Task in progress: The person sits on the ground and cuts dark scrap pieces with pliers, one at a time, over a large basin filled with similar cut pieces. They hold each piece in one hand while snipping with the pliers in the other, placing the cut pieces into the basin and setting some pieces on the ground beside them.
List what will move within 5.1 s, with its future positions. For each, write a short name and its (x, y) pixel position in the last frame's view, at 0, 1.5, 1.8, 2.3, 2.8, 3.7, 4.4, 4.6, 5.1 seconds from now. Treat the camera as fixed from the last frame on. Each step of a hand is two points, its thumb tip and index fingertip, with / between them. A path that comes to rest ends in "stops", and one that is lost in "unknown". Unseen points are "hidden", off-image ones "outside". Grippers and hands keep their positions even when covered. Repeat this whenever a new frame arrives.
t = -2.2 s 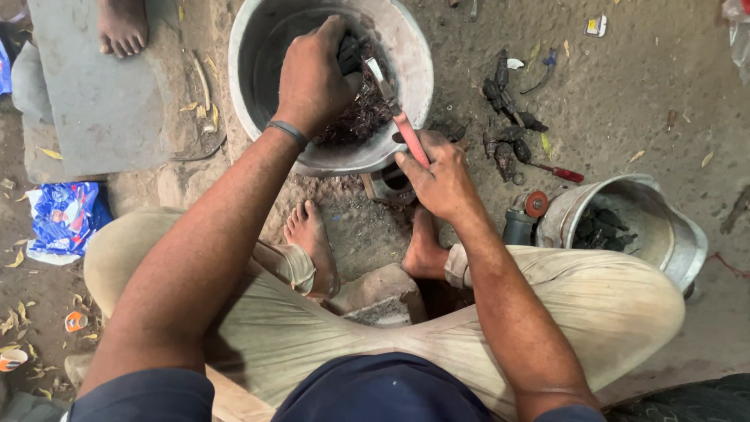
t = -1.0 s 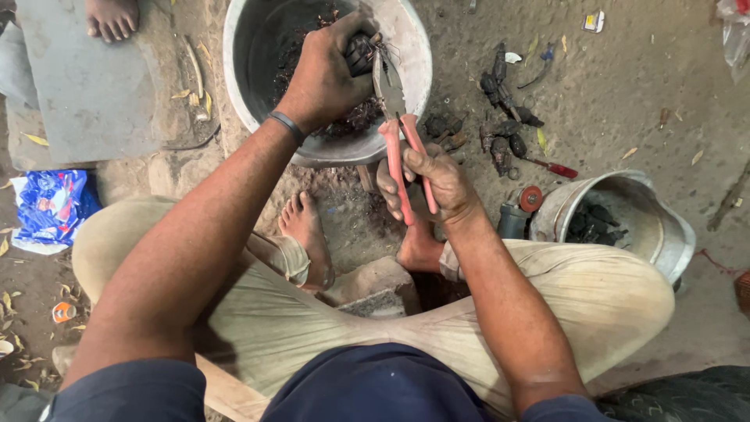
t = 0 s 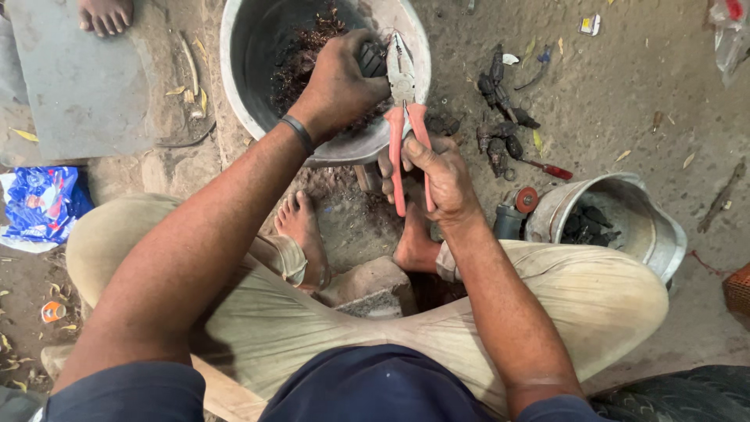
pink-handled pliers: (405, 113) (390, 138) (393, 150) (393, 149) (393, 134) (380, 94) (364, 106) (373, 103) (364, 122)
dark motor armature with copper wire: (371, 59) (359, 78) (370, 89) (362, 74) (360, 70) (354, 18) (308, 28) (311, 32) (314, 47)
left hand: (389, 82)/(382, 46) (340, 74)/(353, 47) (349, 84)/(358, 69) (362, 89)/(361, 52) (346, 87)/(354, 49) (372, 41)/(366, 8) (329, 51)/(320, 12) (327, 57)/(325, 21) (319, 65)/(319, 22)
right hand: (414, 141)/(401, 155) (385, 171)/(396, 175) (393, 179)/(399, 187) (398, 173)/(388, 186) (390, 172)/(386, 168) (394, 84)/(386, 108) (360, 147)/(358, 136) (367, 142)/(374, 122) (365, 159)/(367, 159)

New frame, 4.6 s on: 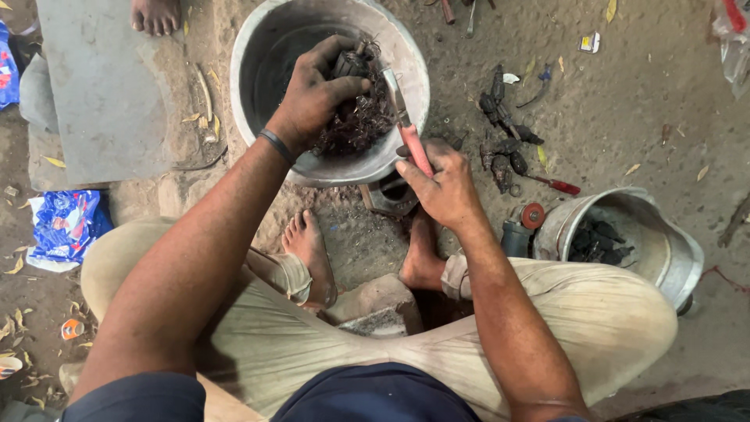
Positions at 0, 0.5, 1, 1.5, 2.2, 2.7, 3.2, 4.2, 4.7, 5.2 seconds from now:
pink-handled pliers: (407, 129) (397, 146) (403, 164) (401, 167) (415, 148) (421, 156) (414, 152) (409, 155) (406, 161) (414, 179)
dark motor armature with copper wire: (350, 66) (353, 78) (373, 101) (371, 99) (363, 84) (361, 118) (375, 112) (365, 102) (372, 117) (379, 134)
left hand: (365, 88)/(363, 55) (356, 95)/(358, 57) (358, 116)/(372, 82) (364, 116)/(370, 81) (375, 104)/(369, 71) (360, 136)/(363, 114) (389, 132)/(380, 100) (381, 111)/(374, 97) (389, 130)/(372, 117) (385, 110)/(387, 114)
right hand: (401, 165)/(407, 147) (398, 181)/(399, 181) (407, 192)/(409, 196) (402, 192)/(393, 206) (407, 187)/(410, 166) (423, 186)/(432, 160) (407, 179)/(406, 183) (399, 188)/(409, 163) (398, 195)/(410, 171) (424, 213)/(404, 206)

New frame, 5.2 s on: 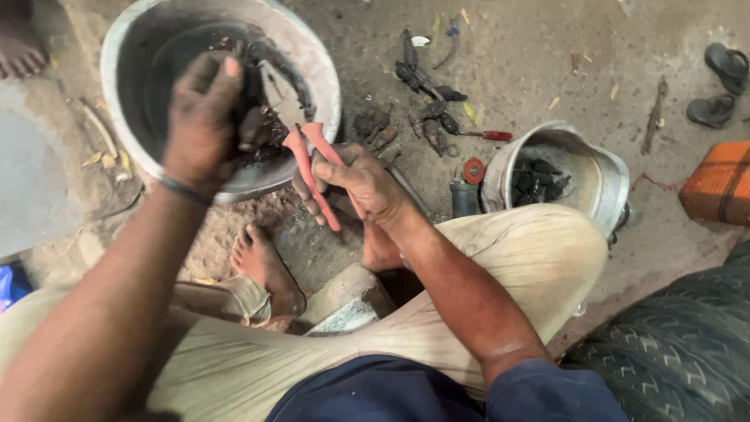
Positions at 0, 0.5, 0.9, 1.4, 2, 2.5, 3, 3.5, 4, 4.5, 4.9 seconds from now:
pink-handled pliers: (301, 135) (307, 135) (309, 123) (315, 115) (310, 137) (306, 130) (297, 141) (296, 122) (305, 123) (305, 146) (298, 136)
dark motor armature with copper wire: (243, 94) (249, 86) (245, 76) (234, 68) (244, 87) (250, 77) (244, 88) (214, 64) (238, 83) (245, 104) (242, 85)
left hand: (236, 63)/(246, 70) (229, 61)/(248, 71) (270, 77)/(249, 85) (262, 87)/(237, 54) (265, 104)/(241, 75) (278, 104)/(261, 79) (269, 100)/(251, 95) (244, 74)/(219, 56) (252, 97)/(237, 66) (251, 120)/(237, 85) (264, 101)/(244, 63)
right hand: (322, 167)/(304, 168) (337, 162)/(335, 185) (307, 158)/(312, 162) (324, 157)/(331, 138) (317, 171)/(321, 180) (327, 160)/(331, 181) (307, 173)/(300, 172) (304, 164)/(302, 144) (314, 161)/(313, 132) (311, 182)/(327, 181) (310, 165)/(314, 181)

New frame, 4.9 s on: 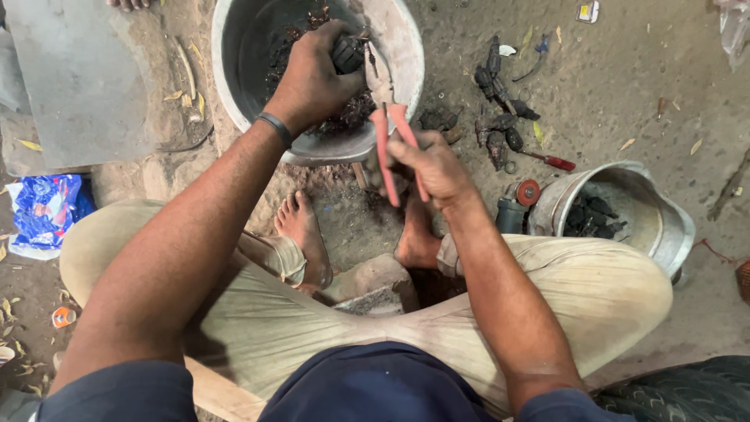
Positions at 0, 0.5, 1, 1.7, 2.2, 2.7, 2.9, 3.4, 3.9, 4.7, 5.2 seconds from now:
dark motor armature with copper wire: (348, 54) (348, 59) (359, 74) (336, 66) (322, 43) (333, 46) (341, 46) (341, 46) (336, 50) (349, 65) (352, 70)
left hand: (363, 74)/(356, 34) (364, 77)/(355, 46) (368, 92)/(359, 66) (339, 80)/(326, 56) (328, 55)/(311, 14) (346, 56)/(337, 1) (348, 62)/(349, 10) (333, 60)/(344, 15) (344, 65)/(333, 25) (345, 74)/(340, 42) (344, 79)/(353, 46)
right hand: (392, 144)/(389, 160) (389, 145)/(384, 166) (414, 130)/(405, 154) (380, 144)/(372, 151) (375, 150)/(370, 146) (374, 150)/(377, 141) (380, 147)/(384, 136) (384, 150)/(395, 154) (389, 143)/(398, 140) (383, 150)/(394, 140) (386, 151)/(385, 165)

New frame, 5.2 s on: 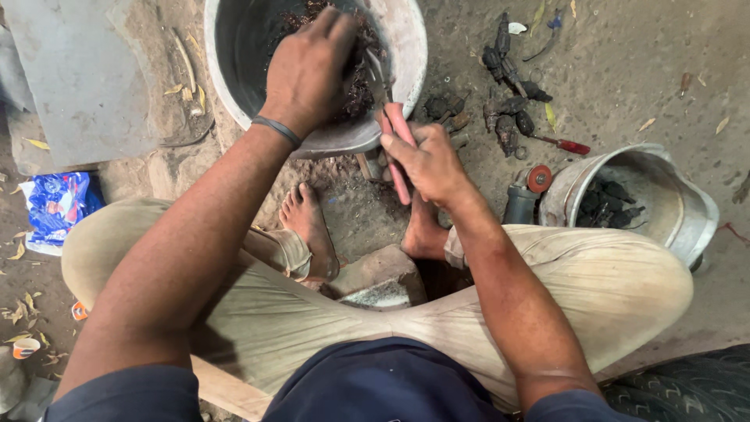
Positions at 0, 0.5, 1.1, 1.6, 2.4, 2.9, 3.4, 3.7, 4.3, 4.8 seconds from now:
pink-handled pliers: (389, 114) (386, 111) (378, 105) (389, 99) (384, 109) (384, 105) (387, 97) (393, 106) (401, 91) (390, 105)
dark motor armature with copper wire: (350, 56) (354, 59) (332, 39) (323, 32) (341, 46) (345, 39) (342, 31) (350, 40) (359, 37) (319, 48)
left hand: (342, 66)/(350, 31) (383, 79)/(373, 55) (344, 54)/(329, 19) (330, 44)/(319, 8) (321, 55)/(332, 27) (374, 58)/(360, 22) (346, 50)/(336, 16) (333, 48)/(343, 16) (392, 60)/(381, 24) (345, 63)/(331, 55)
right hand: (387, 140)/(388, 154) (406, 135)/(396, 158) (383, 148)/(373, 129) (391, 144)/(391, 122) (391, 140)/(390, 146) (412, 124)/(401, 155) (390, 138)/(384, 130) (392, 142)/(399, 141) (432, 119)/(409, 140) (396, 127)/(388, 136)

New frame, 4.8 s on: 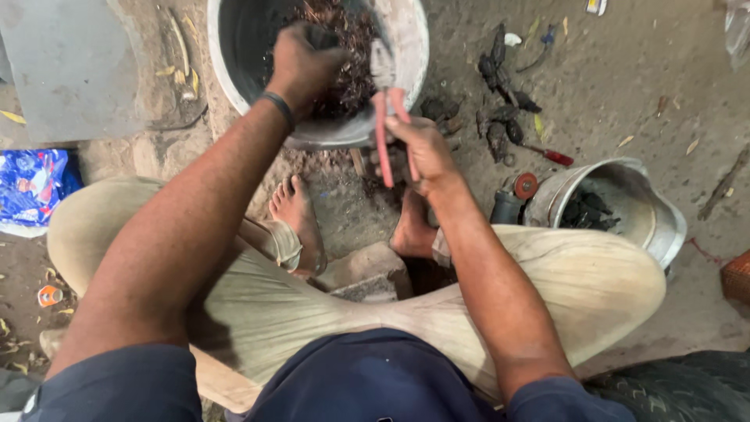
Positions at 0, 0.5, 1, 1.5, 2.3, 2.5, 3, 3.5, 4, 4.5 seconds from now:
pink-handled pliers: (388, 100) (365, 129) (366, 106) (364, 118) (381, 111) (387, 99) (395, 72) (401, 79) (396, 100) (394, 82)
dark motor armature with copper wire: (321, 39) (316, 40) (334, 50) (338, 64) (309, 40) (310, 28) (344, 4) (356, 16) (355, 31) (348, 8)
left hand: (346, 56)/(332, 47) (340, 54)/(326, 41) (360, 68)/(343, 55) (361, 90)/(343, 55) (330, 65)/(316, 53) (325, 45)/(305, 16) (365, 31)/outside (351, 41)/outside (358, 50)/(368, 5) (364, 29)/outside
right hand: (392, 121)/(384, 130) (372, 161)/(356, 148) (381, 155)/(356, 130) (362, 152)/(352, 133) (375, 133)/(379, 99) (378, 132)/(376, 133) (398, 132)/(389, 99) (412, 129)/(416, 106) (402, 135)/(392, 144) (397, 128)/(386, 123)

